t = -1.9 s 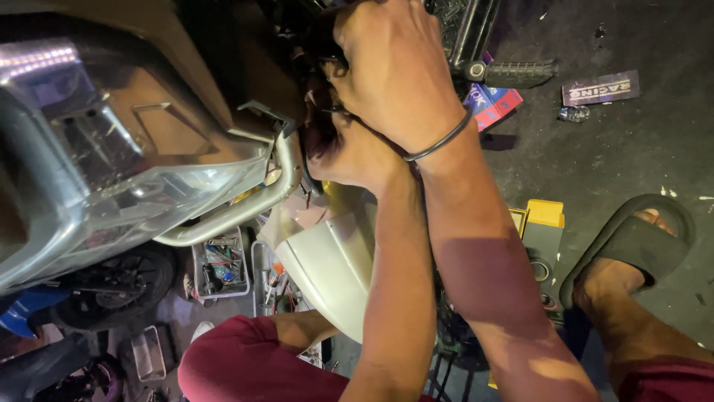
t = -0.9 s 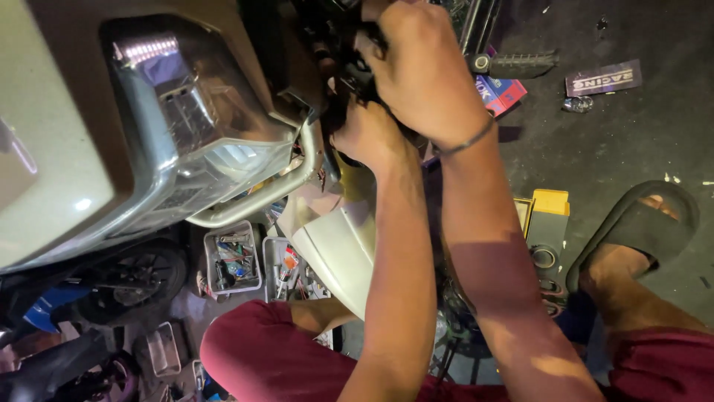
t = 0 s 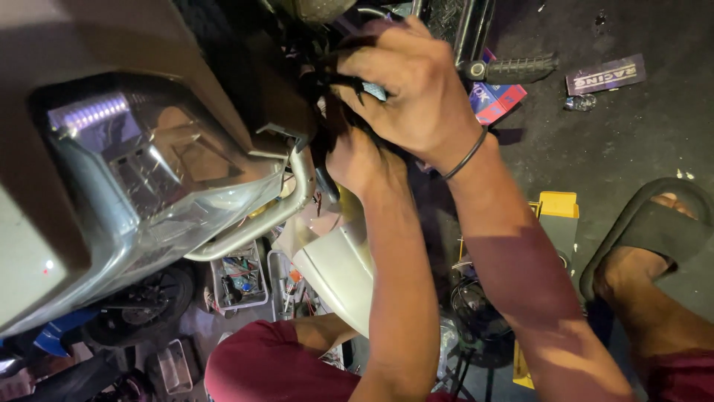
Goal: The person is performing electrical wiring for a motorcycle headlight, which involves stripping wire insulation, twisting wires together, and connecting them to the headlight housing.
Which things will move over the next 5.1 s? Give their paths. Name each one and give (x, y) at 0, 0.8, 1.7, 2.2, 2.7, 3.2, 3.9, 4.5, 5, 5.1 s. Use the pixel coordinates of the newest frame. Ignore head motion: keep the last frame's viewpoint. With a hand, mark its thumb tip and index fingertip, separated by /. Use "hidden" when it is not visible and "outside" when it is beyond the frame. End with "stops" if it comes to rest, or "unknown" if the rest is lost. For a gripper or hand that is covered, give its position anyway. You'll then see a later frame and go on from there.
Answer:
small black mounting bracket: hidden hidden hidden hidden hidden (338, 135) (347, 127) (316, 97) (308, 82) (311, 85)
left hand: (348, 116)/(343, 111) (348, 112)/(346, 91) (343, 117)/(342, 96) (339, 127)/(349, 124) (339, 129)/(333, 127) (347, 142)/(333, 125) (328, 138)/(332, 128) (302, 120)/(313, 111) (286, 96)/(298, 84) (286, 97)/(298, 84)
right hand: (346, 90)/(341, 72) (355, 77)/(348, 57) (350, 91)/(332, 68) (393, 108)/(399, 26) (466, 100)/(490, 71) (340, 125)/(343, 109) (351, 109)/(352, 109) (331, 90)/(333, 70) (323, 91)/(324, 53) (329, 89)/(328, 54)

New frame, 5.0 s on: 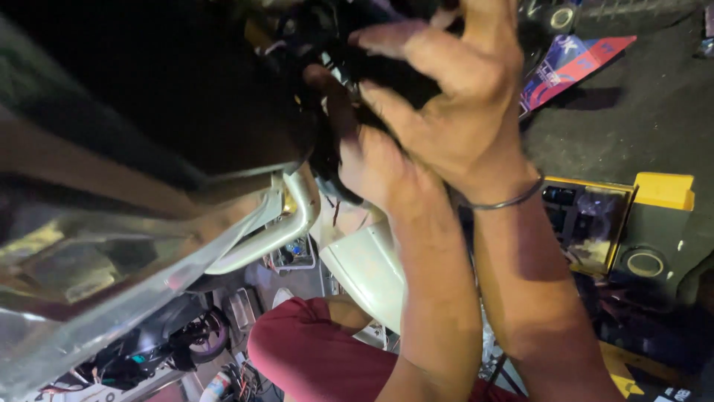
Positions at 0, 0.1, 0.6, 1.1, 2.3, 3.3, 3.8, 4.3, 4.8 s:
left hand: (320, 95)/(334, 77) (320, 96)/(334, 78) (331, 96)/(345, 81) (343, 89)/(357, 78) (365, 103)/(385, 116) (374, 75)/(368, 86) (381, 51)/(363, 64) (424, 38)/(432, 39) (454, 48)/(452, 35)
right hand: (364, 90)/(366, 43) (371, 88)/(372, 45) (378, 79)/(395, 55) (389, 80)/(430, 30) (460, 200)/(447, 185) (446, 235)/(447, 258) (467, 243)/(461, 243) (440, 36)/outside (424, 48)/(402, 13)

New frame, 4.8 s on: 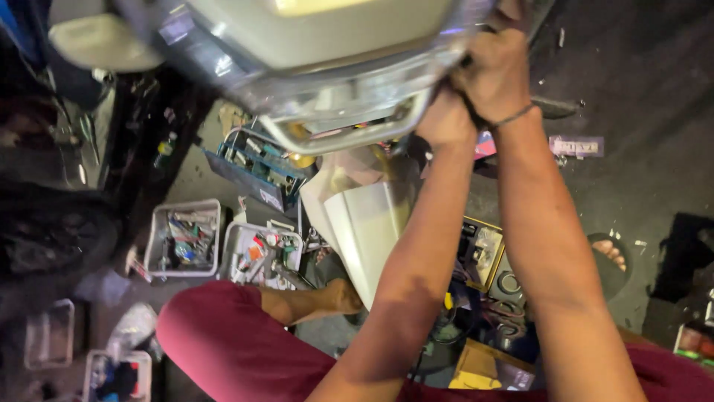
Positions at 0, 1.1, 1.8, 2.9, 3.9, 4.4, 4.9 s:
small black mounting bracket: hidden (603, 253) (649, 313) (611, 343) stops
left hand: (439, 86)/(436, 77) (565, 233)/(567, 229) (536, 300)/(557, 297) (503, 257)/(510, 248) (505, 239)/(503, 237) (505, 241)/(507, 233) (513, 232)/(507, 224)
right hand: (448, 71)/(444, 39) (564, 252)/(577, 242) (610, 328)/(637, 295) (585, 352)/(609, 326) (589, 348)/(609, 326) stops

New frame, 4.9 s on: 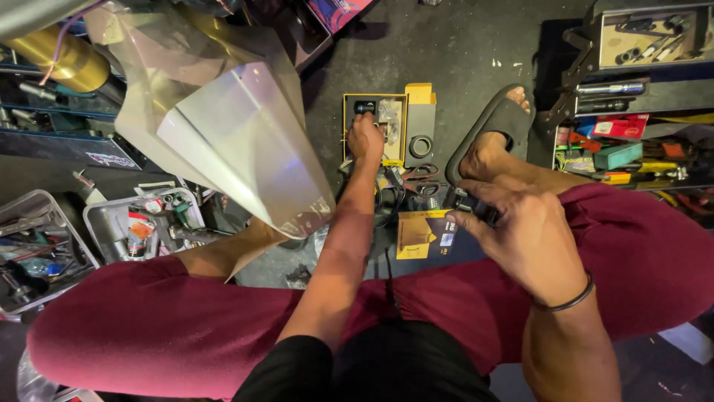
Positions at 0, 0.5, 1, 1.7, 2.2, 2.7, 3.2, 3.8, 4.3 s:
small black mounting bracket: (473, 205) (464, 157) (427, 138) (411, 141) hidden hidden hidden hidden hidden
yellow-handled wire cutters: (385, 182) (385, 182) (385, 182) hidden hidden (461, 209) (475, 212) (446, 295) (419, 394)
black cable with coloured wire ends: (385, 192) (385, 192) (385, 192) (385, 192) (390, 158) (377, 169) (394, 180) outside outside
left hand: (381, 128)/(373, 122) (410, 180)/(405, 170) (394, 273)/(390, 249) (404, 171)/(397, 169) (393, 146)/(382, 151) (378, 150)/(377, 156) (404, 153)/(407, 160) (396, 228)/(415, 234) (335, 303)/(355, 301)
right hand: (456, 220)/(469, 190) (456, 170)/(466, 153) (427, 142)/(433, 126) (408, 153)/(408, 148) (410, 180)/(412, 177) (459, 216)/(466, 210) (473, 201)/(467, 194) (426, 252)/(433, 247) (451, 307)/(415, 271)

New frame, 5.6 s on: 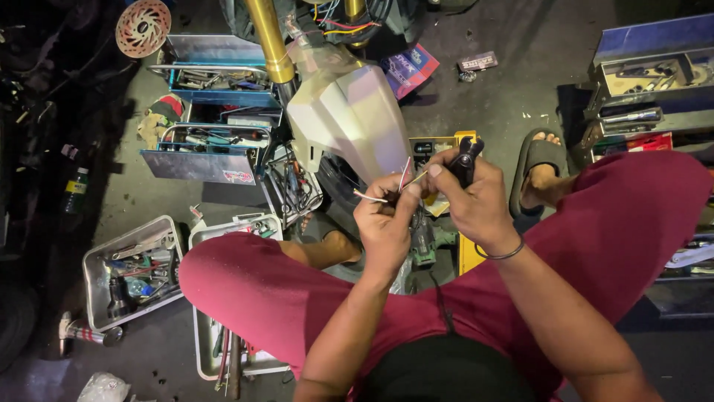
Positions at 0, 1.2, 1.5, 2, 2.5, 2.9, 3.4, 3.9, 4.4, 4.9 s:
yellow-handled wire cutters: (465, 162) (418, 188) (416, 186) (484, 135) (452, 163) (453, 163) (441, 174) (446, 160) (425, 182) (411, 180)
black cable with coloured wire ends: (396, 192) (390, 195) (389, 195) (389, 190) (393, 186) (385, 184) (386, 183) (391, 182) (384, 183) (385, 184)
left hand: (420, 185)/(417, 182) (404, 179)/(405, 178) (403, 179)/(404, 180) (406, 183)/(395, 175) (401, 181)/(405, 184) (392, 177)/(396, 178) (396, 177)/(395, 175) (400, 177)/(405, 175) (397, 175)/(398, 171) (401, 175)/(400, 172)
right hand: (431, 167)/(426, 171) (417, 189)/(407, 188) (414, 193)/(404, 192) (471, 136)/(454, 149) (416, 171)/(418, 141) (427, 162)/(422, 154) (419, 178)/(415, 176) (417, 167)/(414, 167) (417, 183)/(411, 182) (412, 190)/(404, 180)

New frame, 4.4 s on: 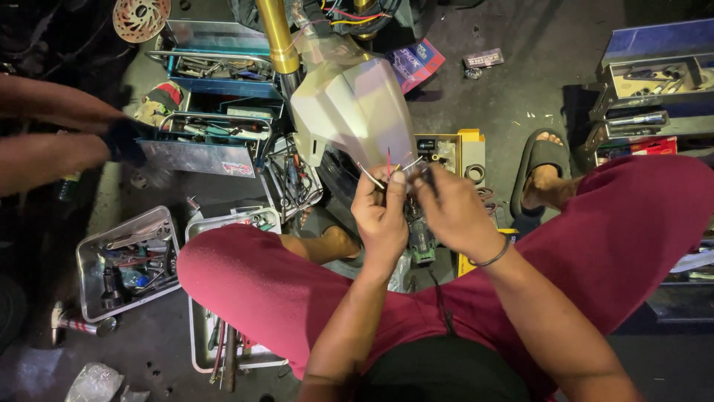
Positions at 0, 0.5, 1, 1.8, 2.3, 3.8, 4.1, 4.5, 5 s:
yellow-handled wire cutters: (430, 181) (415, 179) (413, 179) (460, 167) (446, 168) (412, 182) (415, 185) (413, 181) (490, 141)
left hand: (401, 173)/(402, 170) (405, 174)/(404, 171) (408, 177)/(405, 176) (395, 183)/(396, 183) (401, 182)/(402, 187) (404, 179)/(381, 168) (411, 181)/(400, 170) (409, 180)/(408, 181) (395, 184)/(383, 177)
right hand: (421, 183)/(414, 181) (416, 189)/(407, 179) (413, 189)/(407, 192) (423, 174)/(421, 150) (412, 173)/(408, 164) (414, 191)/(408, 195) (414, 190)/(411, 196) (415, 191)/(409, 198) (473, 140)/(458, 147)

